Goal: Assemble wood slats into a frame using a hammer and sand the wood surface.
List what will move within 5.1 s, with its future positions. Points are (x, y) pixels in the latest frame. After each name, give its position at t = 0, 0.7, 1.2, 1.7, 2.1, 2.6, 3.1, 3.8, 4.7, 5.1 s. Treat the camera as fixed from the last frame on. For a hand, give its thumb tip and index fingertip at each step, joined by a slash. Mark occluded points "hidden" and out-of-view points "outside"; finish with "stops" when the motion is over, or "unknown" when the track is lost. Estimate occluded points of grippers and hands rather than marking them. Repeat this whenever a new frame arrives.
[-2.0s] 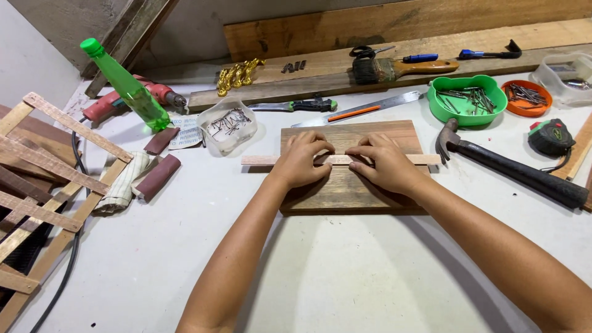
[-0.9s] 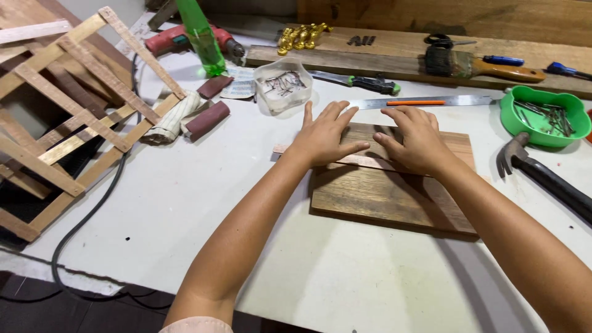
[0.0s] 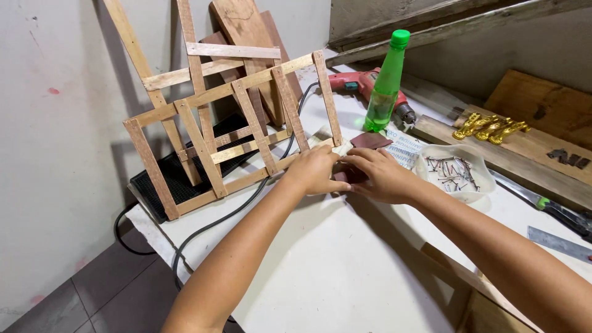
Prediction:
thin light wood slat: (504, 299) (504, 299) (504, 299) (500, 297) (494, 297) (492, 294) (490, 296) (496, 293) (495, 298) (505, 302)
rolled maroon sandpaper: (350, 174) (364, 179) (538, 298) outside outside outside outside outside outside outside
left hand: (347, 188)/(338, 159) (366, 194)/(359, 173) (544, 330)/(548, 297) outside outside outside outside outside outside outside
right hand: (349, 190)/(344, 158) (372, 196)/(371, 173) outside/(566, 301) outside outside outside outside outside outside outside

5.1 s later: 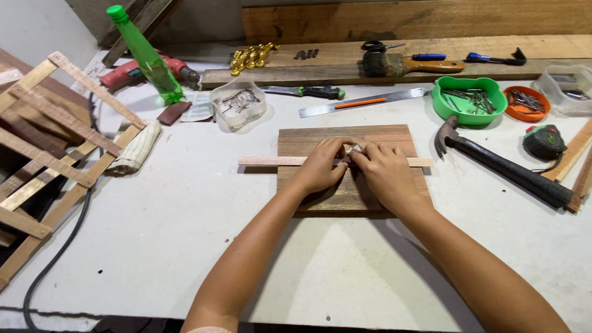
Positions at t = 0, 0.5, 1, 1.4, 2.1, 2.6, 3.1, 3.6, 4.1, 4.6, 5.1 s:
thin light wood slat: (335, 162) (338, 160) (339, 158) (341, 156) (344, 153) (347, 152) (338, 156) (329, 154) (350, 152) (350, 154) (355, 156)
rolled maroon sandpaper: (355, 156) (352, 155) (302, 156) (345, 150) (354, 148) (294, 149) (287, 150) (251, 151) (282, 155) (289, 156) (283, 158)
left hand: (344, 164)/(351, 144) (284, 163)/(285, 156) (287, 161)/(287, 154) (289, 162)/(287, 156) (290, 160)/(290, 152) (287, 160)/(285, 152) (247, 156)/(248, 154) (247, 156)/(249, 155) (266, 161)/(269, 158) stops
right hand: (363, 169)/(353, 154) (368, 163)/(355, 150) (313, 164)/(301, 151) (358, 161)/(345, 150) (367, 160)/(350, 147) (303, 160)/(296, 145) (301, 162)/(289, 147) (267, 161)/(252, 147) (294, 162)/(280, 154) (309, 165)/(289, 155) (302, 168)/(282, 159)

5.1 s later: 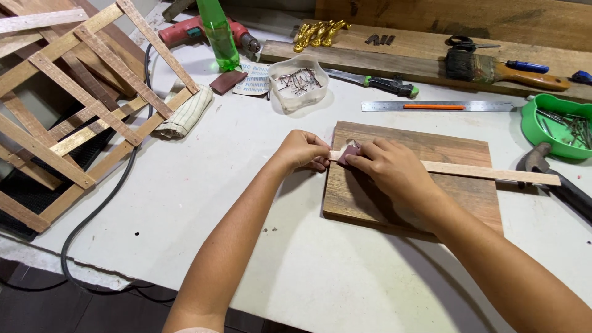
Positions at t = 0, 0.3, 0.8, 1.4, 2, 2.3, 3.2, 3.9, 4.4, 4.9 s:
thin light wood slat: (435, 167) (443, 165) (452, 167) (425, 160) (421, 162) (429, 167) (425, 168) (427, 167) (425, 166) (422, 165)
rolled maroon sandpaper: (352, 154) (400, 160) (468, 162) (441, 158) (459, 161) (470, 169) (526, 181) (552, 180) (454, 169) (432, 160)
left hand: (329, 154)/(329, 152) (337, 153)/(335, 148) (424, 168)/(424, 157) (415, 170)/(415, 151) (429, 171)/(420, 160) (433, 174)/(425, 163) (459, 182)/(449, 170) (456, 180)/(448, 168) (404, 169)/(404, 158) (403, 166)/(400, 158)
right hand: (371, 170)/(350, 155) (421, 173)/(400, 161) (477, 179)/(465, 161) (456, 170)/(443, 155) (466, 177)/(459, 165) (482, 183)/(474, 172) (538, 197)/(527, 184) (569, 198)/(557, 182) (468, 183)/(457, 168) (443, 174)/(431, 162)

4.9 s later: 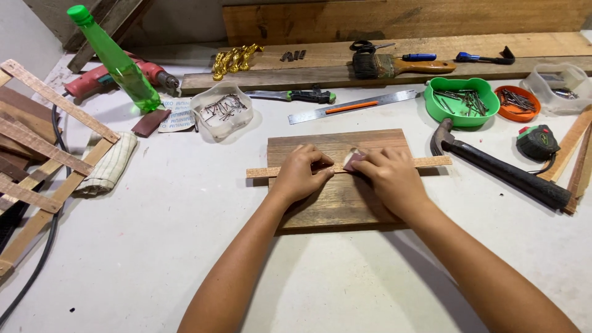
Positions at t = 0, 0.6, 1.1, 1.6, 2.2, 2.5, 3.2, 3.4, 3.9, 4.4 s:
thin light wood slat: (349, 167) (350, 167) (350, 166) (354, 167) (367, 164) (364, 163) (372, 164) (371, 164) (374, 163) (368, 166)
rolled maroon sandpaper: (355, 161) (391, 159) (391, 158) (342, 160) (350, 159) (298, 164) (331, 161) (302, 166) (350, 159) (302, 166)
left hand: (333, 172)/(329, 165) (335, 173)/(328, 168) (334, 173)/(326, 168) (334, 174)/(324, 169) (289, 177)/(286, 168) (290, 176)/(288, 166) (293, 178)/(292, 168) (292, 178)/(290, 167) (293, 177)/(292, 167) (272, 173)/(272, 164)
right hand: (367, 172)/(355, 163) (399, 171)/(390, 161) (407, 170)/(394, 159) (354, 173)/(345, 161) (364, 168)/(353, 160) (310, 174)/(299, 166) (342, 174)/(331, 162) (313, 179)/(302, 169) (362, 172)/(350, 161) (315, 177)/(301, 166)

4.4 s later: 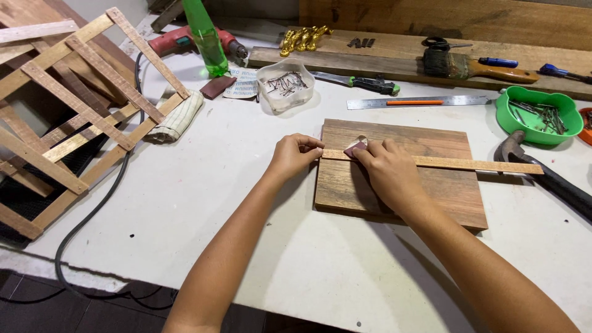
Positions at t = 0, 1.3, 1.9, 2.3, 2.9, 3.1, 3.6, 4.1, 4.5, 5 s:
thin light wood slat: (426, 162) (425, 160) (478, 169) (462, 154) (437, 152) (405, 168) (403, 172) (401, 176) (409, 203) (409, 200)
rolled maroon sandpaper: (357, 149) (340, 145) (414, 156) (421, 148) (419, 135) (393, 151) (399, 150) (391, 127) (399, 151) (398, 122)
left hand: (324, 151)/(325, 143) (330, 155)/(330, 148) (393, 169)/(393, 158) (388, 168)/(389, 168) (401, 201)/(401, 192) (403, 204)/(405, 198) (403, 195)/(405, 180) (399, 195)/(403, 186) (404, 193)/(411, 182) (406, 195)/(411, 187)
right hand: (369, 162)/(357, 149) (351, 161)/(338, 147) (423, 172)/(414, 154) (429, 167)/(421, 147) (427, 156)/(425, 136) (402, 164)/(397, 142) (415, 167)/(406, 148) (404, 137)/(394, 129) (414, 170)/(402, 154) (410, 132)/(399, 122)

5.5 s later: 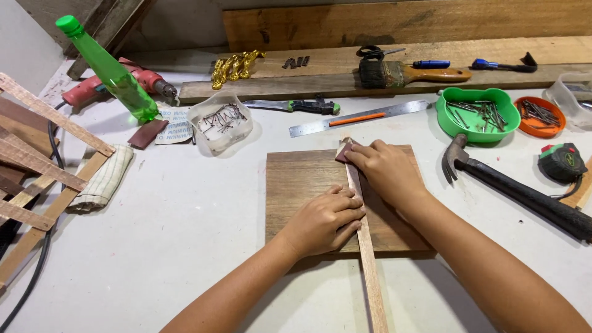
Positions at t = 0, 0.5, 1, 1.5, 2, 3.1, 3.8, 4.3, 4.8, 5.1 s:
thin light wood slat: (364, 233) (366, 232) (368, 228) (368, 221) (364, 205) (356, 190) (353, 179) (355, 187) (351, 173) (351, 166)
rolled maroon sandpaper: (346, 152) (355, 175) (348, 143) (349, 178) (345, 147) (349, 184) (347, 161) (343, 141) (347, 164) (350, 168)
left hand: (360, 223)/(363, 213) (368, 237)/(365, 215) (373, 246)/(363, 207) (369, 227)/(360, 213) (377, 245)/(355, 196) (377, 253)/(356, 210) (373, 238)/(354, 196) (382, 266)/(355, 213) (370, 248)/(347, 203) (373, 270)/(357, 218)
right hand: (365, 168)/(350, 152) (376, 192)/(356, 175) (360, 155)/(347, 142) (372, 193)/(352, 175) (366, 159)/(346, 146) (371, 198)/(353, 182) (367, 175)/(351, 159) (360, 152)/(345, 141) (368, 184)/(350, 165) (374, 184)/(355, 169)

